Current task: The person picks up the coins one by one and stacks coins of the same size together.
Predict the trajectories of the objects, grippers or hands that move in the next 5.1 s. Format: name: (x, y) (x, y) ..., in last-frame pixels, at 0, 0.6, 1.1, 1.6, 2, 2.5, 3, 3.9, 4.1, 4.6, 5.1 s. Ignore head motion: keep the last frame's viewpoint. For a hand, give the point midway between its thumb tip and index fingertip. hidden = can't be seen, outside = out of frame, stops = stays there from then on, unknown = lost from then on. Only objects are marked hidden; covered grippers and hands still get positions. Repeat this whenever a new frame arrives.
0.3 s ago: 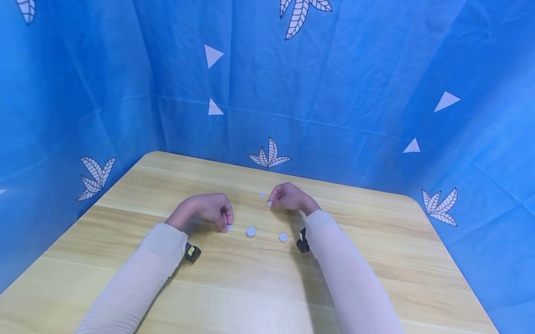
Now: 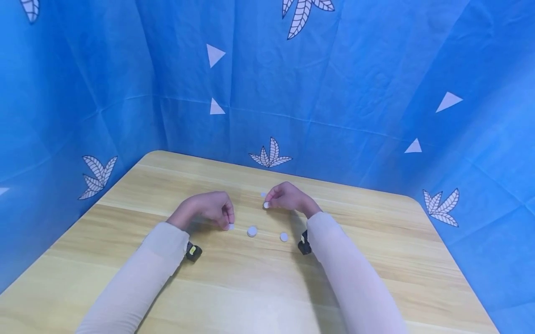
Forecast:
small silver coin: (266, 205) (254, 212) (242, 218) (234, 223) (233, 224) stops
right hand: (263, 205) (252, 212) (241, 218) (234, 222) (232, 224) (231, 224) (231, 223) (242, 214) (247, 210) (259, 195) (262, 193)

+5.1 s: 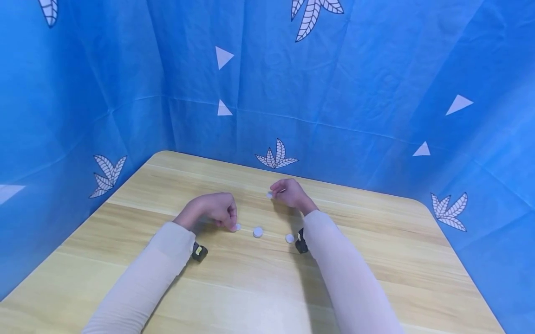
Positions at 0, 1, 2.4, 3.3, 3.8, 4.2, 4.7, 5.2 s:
small silver coin: (270, 196) (270, 196) (267, 199) (258, 211) (249, 217) (241, 223) (238, 226) (237, 227)
right hand: (269, 194) (266, 197) (265, 200) (255, 210) (245, 217) (238, 223) stops

